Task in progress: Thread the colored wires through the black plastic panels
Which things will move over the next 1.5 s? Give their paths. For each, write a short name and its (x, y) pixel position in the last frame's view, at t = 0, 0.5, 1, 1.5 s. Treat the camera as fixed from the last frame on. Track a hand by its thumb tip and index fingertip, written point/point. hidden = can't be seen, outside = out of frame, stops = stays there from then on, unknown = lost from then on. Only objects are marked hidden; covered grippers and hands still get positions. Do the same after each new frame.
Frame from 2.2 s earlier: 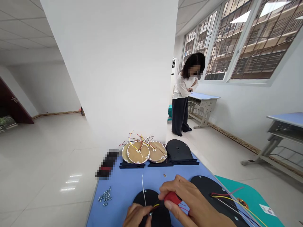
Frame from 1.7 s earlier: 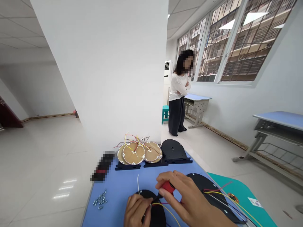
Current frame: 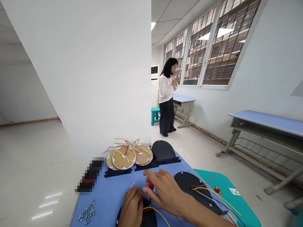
left hand: (141, 198)/(147, 200) (153, 225)/(151, 203) (153, 224)/(151, 203) (146, 212)/(150, 203)
right hand: (147, 188)/(143, 179) (145, 191)/(145, 185) (147, 194)/(145, 186) (148, 194)/(143, 185)

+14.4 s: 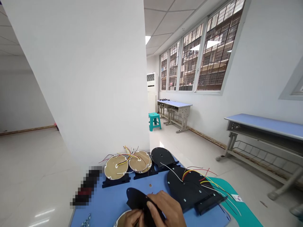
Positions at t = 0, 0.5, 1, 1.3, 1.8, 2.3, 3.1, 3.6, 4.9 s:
black plastic panel: (140, 202) (135, 210) (130, 216) (130, 225) outside outside outside outside outside
tan disc with colored wires: (125, 221) (130, 214) (134, 207) (132, 218) outside outside outside outside (138, 226)

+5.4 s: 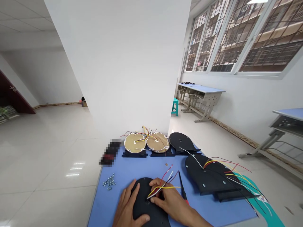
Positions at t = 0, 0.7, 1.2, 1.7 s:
tan disc with colored wires: (155, 192) (154, 190) (151, 187) (154, 190)
left hand: (139, 215)/(140, 184) (139, 209)/(140, 187) (135, 201)/(135, 186) (141, 214)/(143, 188)
right hand: (154, 200)/(149, 187) (167, 209)/(155, 188) (149, 196)/(143, 187) (147, 201)/(145, 200)

